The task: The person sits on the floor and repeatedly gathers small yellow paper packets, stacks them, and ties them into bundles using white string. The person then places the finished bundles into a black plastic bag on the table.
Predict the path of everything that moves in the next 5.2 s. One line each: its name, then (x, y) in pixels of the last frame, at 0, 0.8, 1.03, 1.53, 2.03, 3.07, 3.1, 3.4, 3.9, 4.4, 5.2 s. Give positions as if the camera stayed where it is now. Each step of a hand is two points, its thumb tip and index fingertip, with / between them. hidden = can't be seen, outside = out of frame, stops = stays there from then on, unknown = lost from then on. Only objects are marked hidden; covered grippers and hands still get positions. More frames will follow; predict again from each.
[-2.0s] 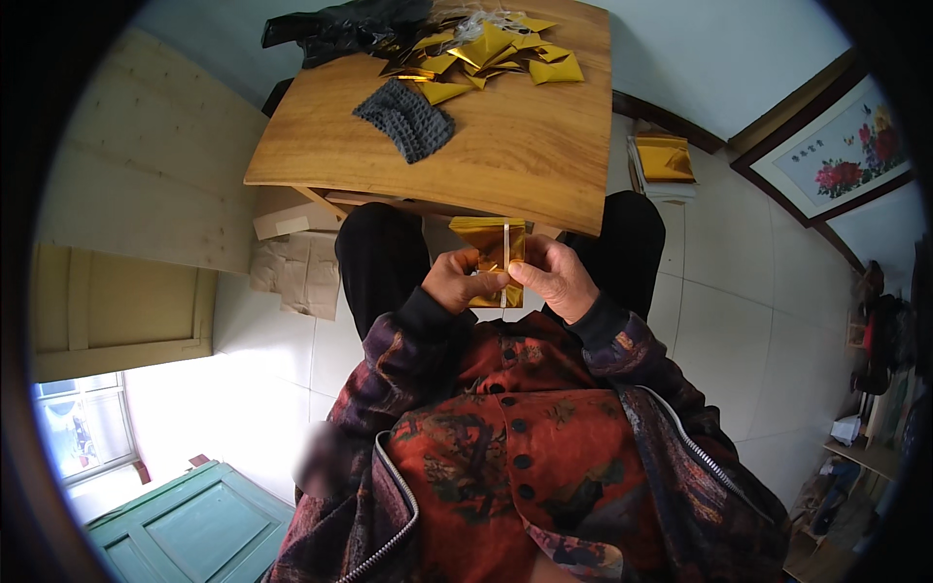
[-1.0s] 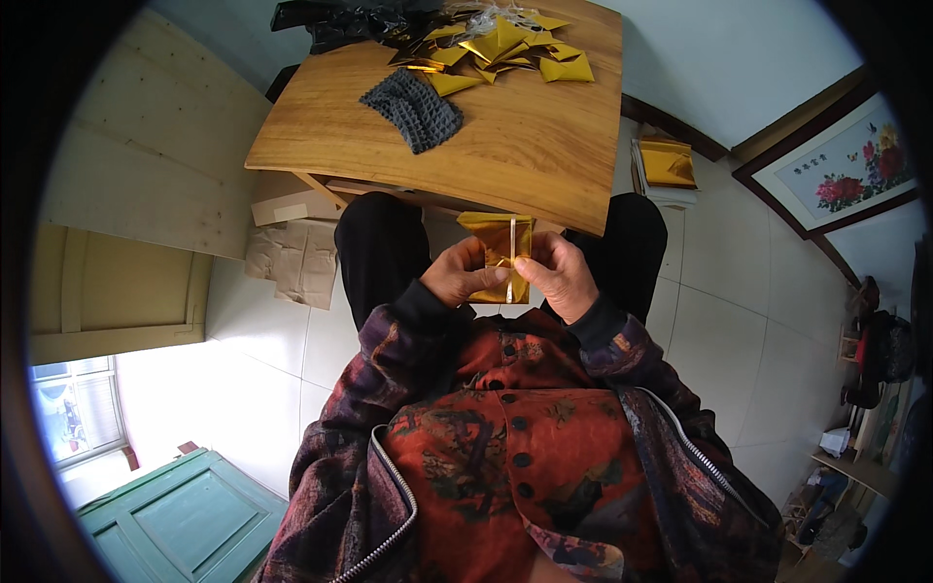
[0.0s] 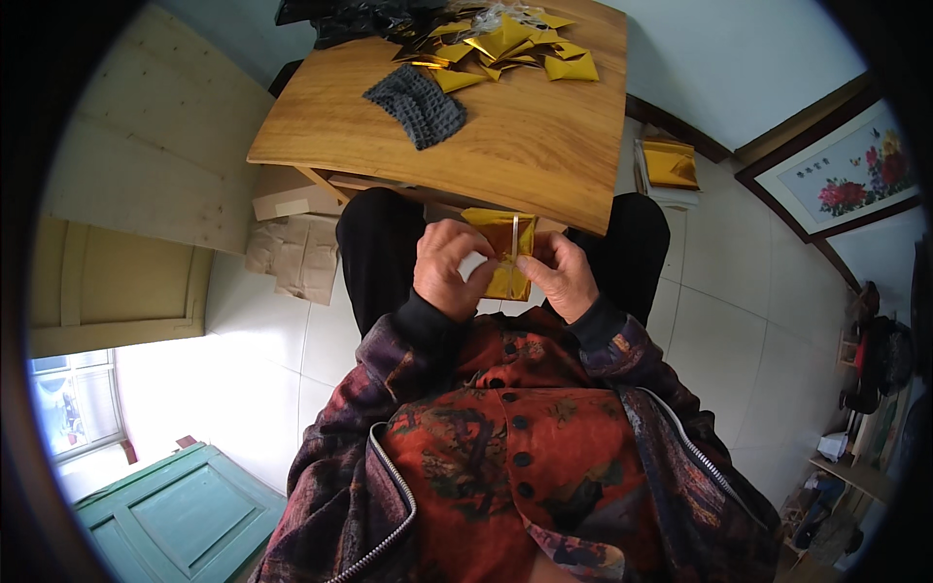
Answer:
tied bundle of gold paper packets: (504, 254) (507, 260) (508, 260) (507, 254) (502, 250) (501, 247) (501, 247) (504, 250) (514, 237) (513, 222) (495, 208)
left hand: (488, 266)/(486, 257) (498, 279)/(499, 267) (500, 272)/(499, 266) (502, 274)/(496, 268) (498, 276)/(492, 277) (497, 268)/(491, 267) (497, 267)/(492, 267) (494, 256)/(475, 257) (451, 251)/(478, 232) (520, 267)/(499, 223) (473, 234)/(470, 201)
right hand: (520, 260)/(521, 247) (513, 267)/(518, 251) (512, 266)/(516, 250) (515, 262)/(518, 248) (511, 264)/(519, 246) (508, 262)/(516, 248) (508, 262)/(516, 247) (515, 256)/(518, 245) (535, 244)/(525, 234) (541, 246)/(525, 218) (527, 235)/(527, 180)

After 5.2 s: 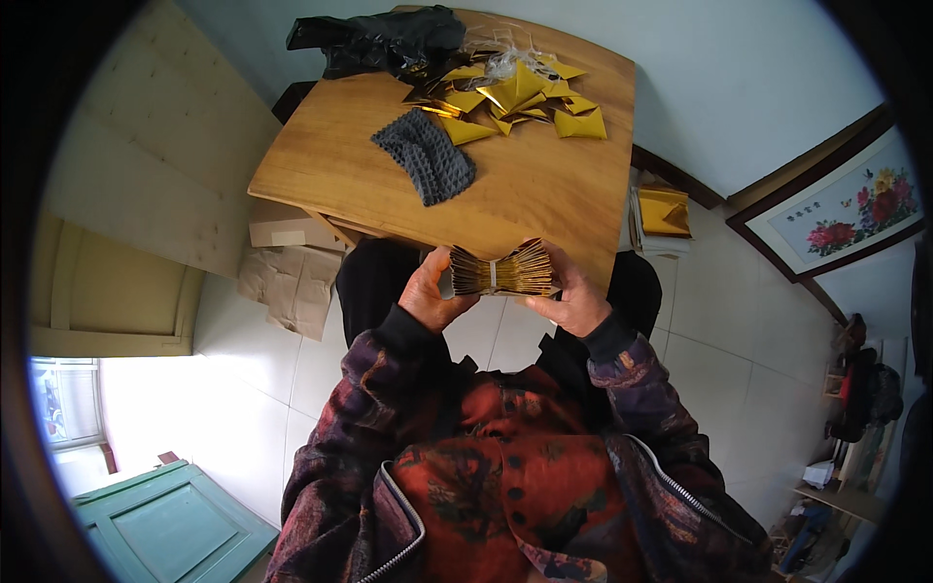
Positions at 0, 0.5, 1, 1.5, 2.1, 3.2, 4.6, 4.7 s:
tied bundle of gold paper packets: (500, 271) (495, 242) (496, 235) (495, 232) (498, 229) stops
left hand: (477, 297)/(476, 263) (474, 266)/(470, 236) (472, 255)/(468, 221) (475, 253)/(470, 226) (477, 251)/(477, 214) (469, 253)/(465, 207) (497, 278)/(485, 244) (496, 277)/(484, 244)
right hand: (529, 299)/(533, 244) (521, 272)/(520, 222) (523, 248)/(525, 225) (521, 245)/(525, 225) (517, 245)/(522, 215) (523, 251)/(531, 210) (520, 246)/(527, 217) (520, 246)/(527, 217)

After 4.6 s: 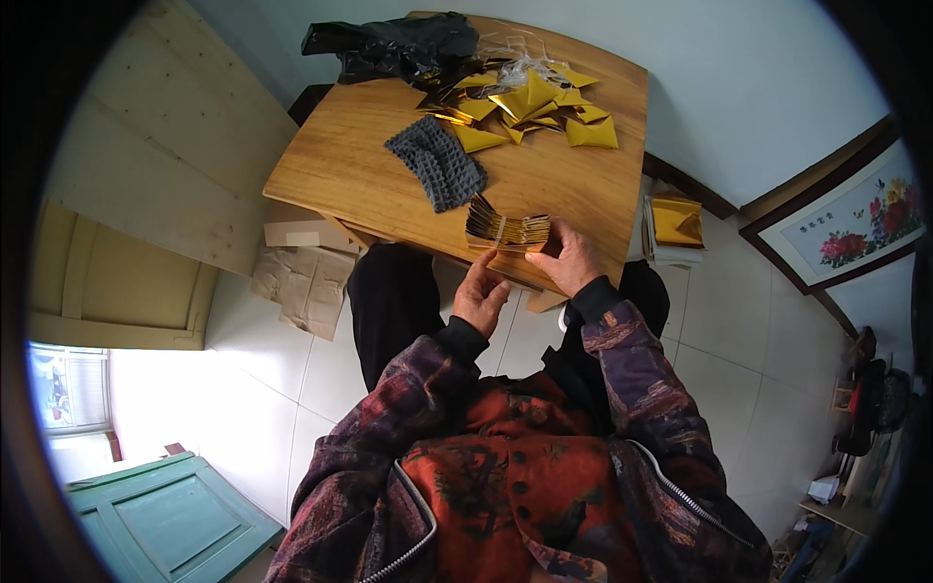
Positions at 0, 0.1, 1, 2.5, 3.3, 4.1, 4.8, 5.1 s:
left hand: (506, 285)/(495, 251) (506, 284)/(495, 251) (504, 279)/(500, 251) (504, 282)/(500, 249) (502, 278)/(500, 248) (512, 269)/(500, 243) (490, 233)/(487, 226) (481, 218)/(477, 215)

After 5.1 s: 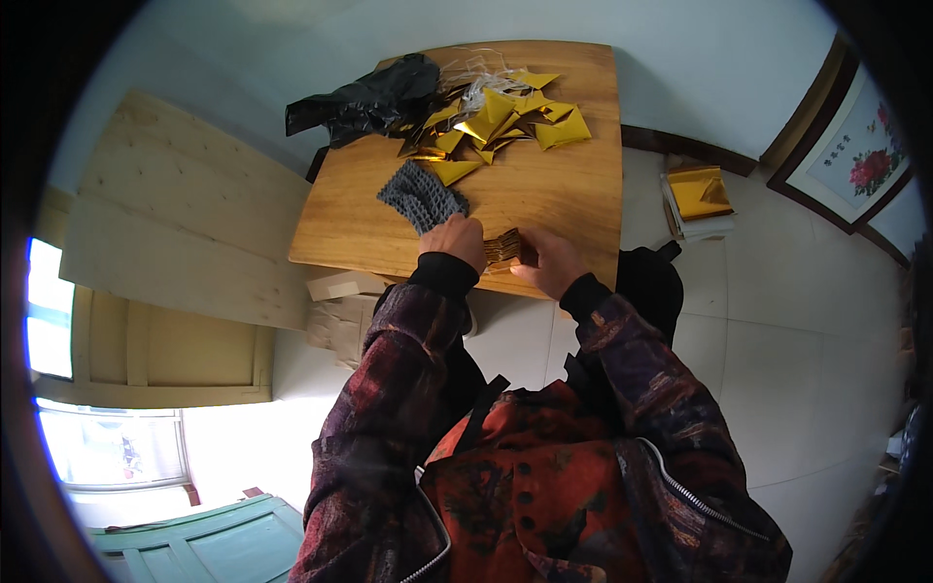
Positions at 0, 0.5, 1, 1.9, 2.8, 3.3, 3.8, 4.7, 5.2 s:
tied bundle of gold paper packets: (497, 249) (499, 247) (502, 246) (490, 249) (495, 250) (498, 248) (500, 253) (483, 311) (498, 334)
left hand: (470, 244)/(468, 241) (476, 245)/(467, 239) (482, 239)/(472, 237) (497, 291)/(486, 267) (501, 296)/(494, 271) (470, 276)/(449, 222) (480, 269)/(466, 236) (411, 303)/(446, 272) (453, 343)/(469, 299)
right hand: (519, 266)/(517, 237) (511, 267)/(512, 242) (511, 268)/(515, 245) (519, 266)/(523, 232) (522, 269)/(524, 233) (522, 273)/(527, 232) (523, 258)/(517, 225) (518, 307)/(513, 279) (538, 326)/(530, 305)

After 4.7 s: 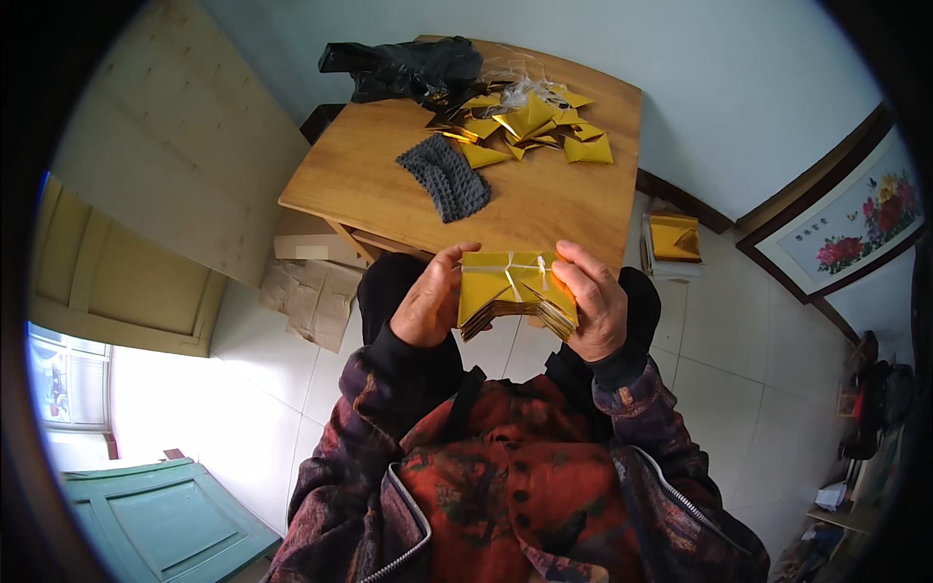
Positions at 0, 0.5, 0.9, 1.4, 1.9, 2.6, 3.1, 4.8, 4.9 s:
tied bundle of gold paper packets: (515, 289) (523, 314) (520, 313) (516, 311) (521, 314) (526, 315) (526, 313) (517, 323) (517, 323)
left hand: (445, 265)/(475, 246) (483, 313)/(494, 276) (481, 321)/(482, 274) (479, 323)/(476, 270) (485, 326)/(481, 273) (492, 323)/(475, 286) (489, 321)/(477, 294) (499, 329)/(488, 296) (499, 329)/(489, 296)
right hand: (546, 292)/(558, 262) (558, 314)/(565, 290) (575, 311)/(575, 287) (565, 327)/(569, 298) (568, 326)/(576, 308) (546, 326)/(549, 307) (542, 323)/(544, 303) (534, 317)/(537, 313) (532, 317)/(535, 312)

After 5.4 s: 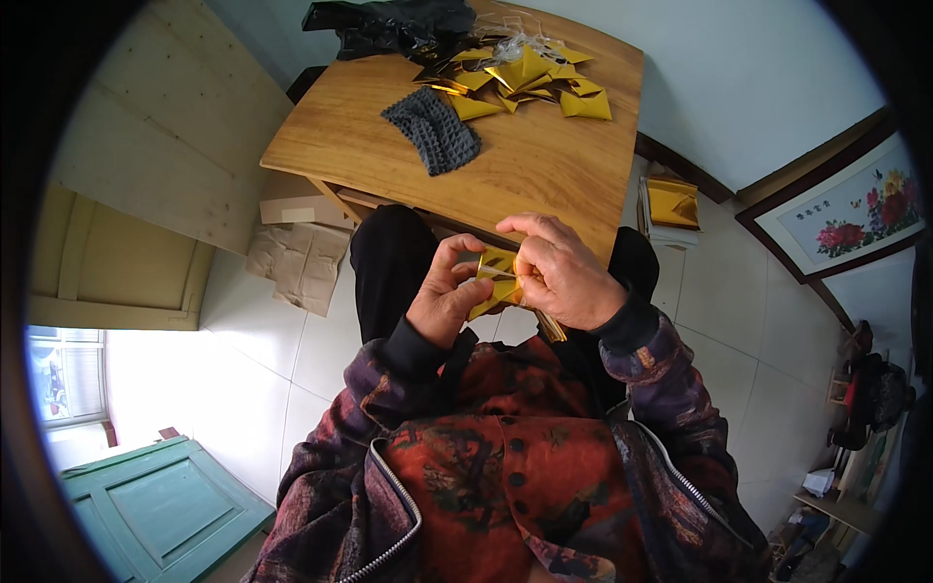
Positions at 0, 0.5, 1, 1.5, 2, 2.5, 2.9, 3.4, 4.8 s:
left hand: (487, 286)/(482, 249) (489, 283)/(504, 273) (488, 281)/(502, 274) (486, 281)/(500, 276) (485, 282)/(500, 273) (488, 286)/(511, 278) (488, 288)/(510, 282) (489, 288)/(515, 283) (477, 275)/(495, 246)
right hand: (525, 272)/(533, 271) (529, 270)/(537, 269) (543, 279)/(550, 273) (540, 272)/(549, 271) (537, 271)/(545, 271) (536, 276)/(545, 275) (544, 274)/(548, 274) (540, 276)/(546, 273) (555, 270)/(542, 266)

